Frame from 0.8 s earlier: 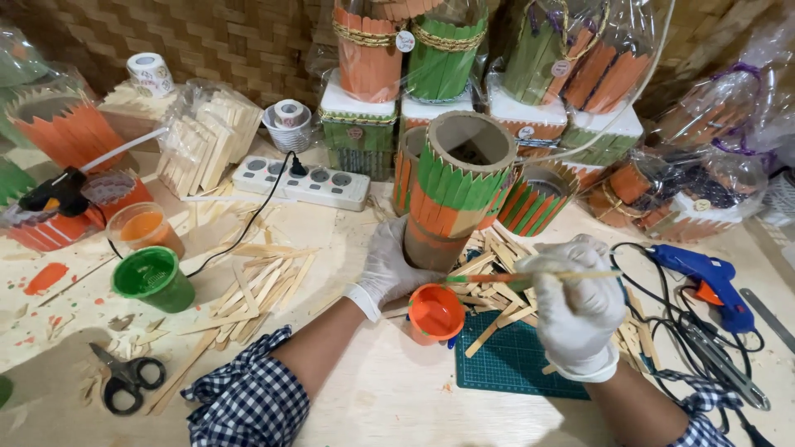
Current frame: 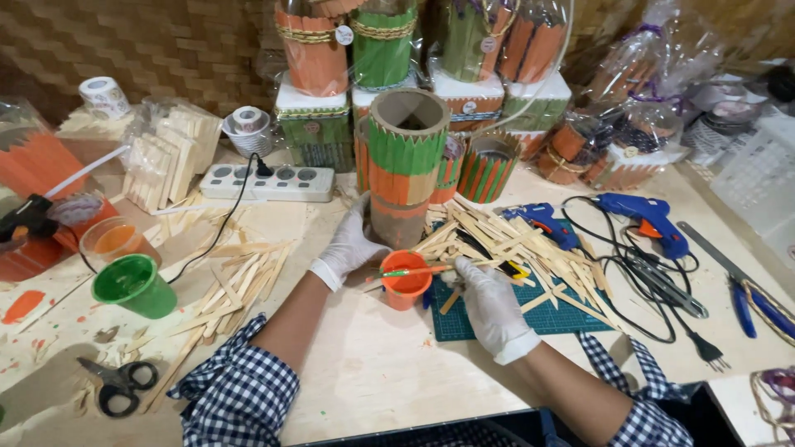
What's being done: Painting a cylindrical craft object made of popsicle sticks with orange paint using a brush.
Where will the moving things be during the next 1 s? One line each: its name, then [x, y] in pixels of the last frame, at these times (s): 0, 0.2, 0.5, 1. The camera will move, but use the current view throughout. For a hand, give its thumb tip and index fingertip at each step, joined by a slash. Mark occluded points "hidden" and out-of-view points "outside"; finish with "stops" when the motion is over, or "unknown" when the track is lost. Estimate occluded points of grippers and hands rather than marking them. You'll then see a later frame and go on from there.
left hand: [408, 258]/[391, 193] [379, 240]/[371, 186] [337, 199]/[328, 157] [323, 174]/[291, 115]

